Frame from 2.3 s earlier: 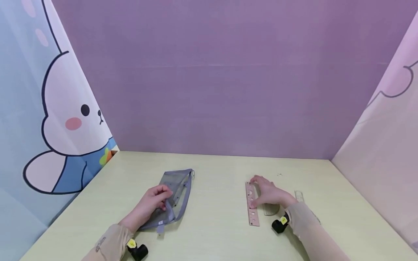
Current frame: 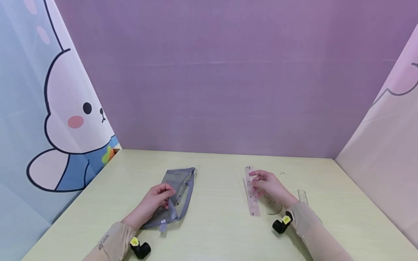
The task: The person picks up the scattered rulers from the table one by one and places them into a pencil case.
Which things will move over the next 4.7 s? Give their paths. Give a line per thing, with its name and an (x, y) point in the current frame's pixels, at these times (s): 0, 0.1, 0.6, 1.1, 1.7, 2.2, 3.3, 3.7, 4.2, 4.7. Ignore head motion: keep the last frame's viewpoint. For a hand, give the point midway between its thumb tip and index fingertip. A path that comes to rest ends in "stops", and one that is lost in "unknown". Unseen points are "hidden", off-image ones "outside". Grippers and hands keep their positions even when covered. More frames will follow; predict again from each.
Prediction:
pink ruler: (252, 191) (252, 191) (251, 190) (250, 191) (247, 193) (239, 194) (218, 196) (211, 196) (208, 196) (199, 193)
right hand: (249, 179) (249, 179) (249, 179) (247, 181) (244, 183) (236, 183) (215, 185) (208, 187) (205, 187) (197, 186)

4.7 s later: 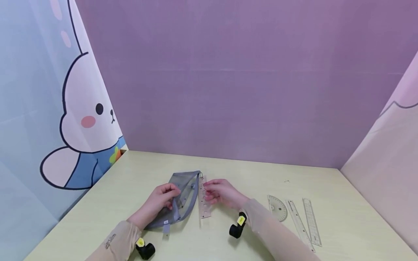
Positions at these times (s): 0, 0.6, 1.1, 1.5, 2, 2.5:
pink ruler: (204, 196) (191, 198) hidden hidden hidden hidden
right hand: (202, 189) (193, 188) (184, 189) (179, 191) stops

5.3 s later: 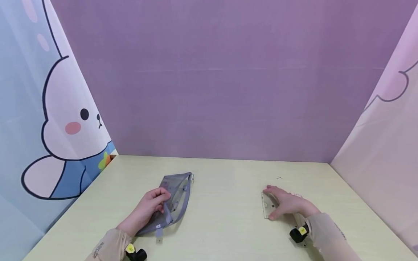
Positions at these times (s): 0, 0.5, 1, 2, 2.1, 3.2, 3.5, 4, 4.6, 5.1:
clear protractor: (270, 205) (270, 205) (268, 204) (267, 205) (267, 204) (265, 196) (265, 196) (262, 195) (256, 192) (245, 195)
right hand: (265, 204) (264, 204) (262, 198) (262, 193) (262, 192) (263, 187) (263, 186) (261, 185) (255, 183) (243, 187)

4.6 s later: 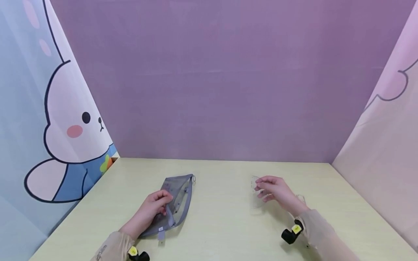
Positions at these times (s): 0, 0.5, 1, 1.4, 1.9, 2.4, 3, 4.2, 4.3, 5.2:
clear protractor: (258, 193) (247, 196) (232, 199) (220, 199) (209, 198) (195, 194) (185, 196) hidden hidden hidden
right hand: (256, 184) (245, 188) (229, 191) (217, 191) (207, 192) (196, 190) (186, 191) (183, 194) (183, 194) (178, 197)

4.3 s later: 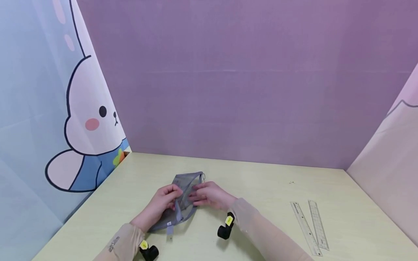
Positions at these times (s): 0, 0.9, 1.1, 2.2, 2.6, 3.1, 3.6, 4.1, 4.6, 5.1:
clear ruler with dark dots: (306, 228) (306, 228) (306, 228) (306, 228) (306, 228) (306, 228) (306, 228) (306, 228) (306, 228) (316, 230)
right hand: (192, 192) (187, 195) (186, 195) (194, 193) (223, 192) (259, 190) (285, 190) (296, 196) (295, 207) (296, 214)

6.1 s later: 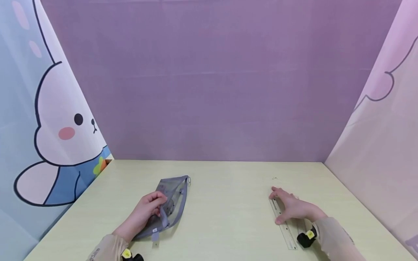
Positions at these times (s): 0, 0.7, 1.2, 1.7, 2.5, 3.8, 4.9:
clear ruler with dark dots: (283, 223) (288, 228) (286, 216) (287, 200) (286, 202) (276, 203) (265, 197)
right hand: (273, 210) (273, 207) (273, 196) (276, 188) (279, 184) (272, 188) (260, 184)

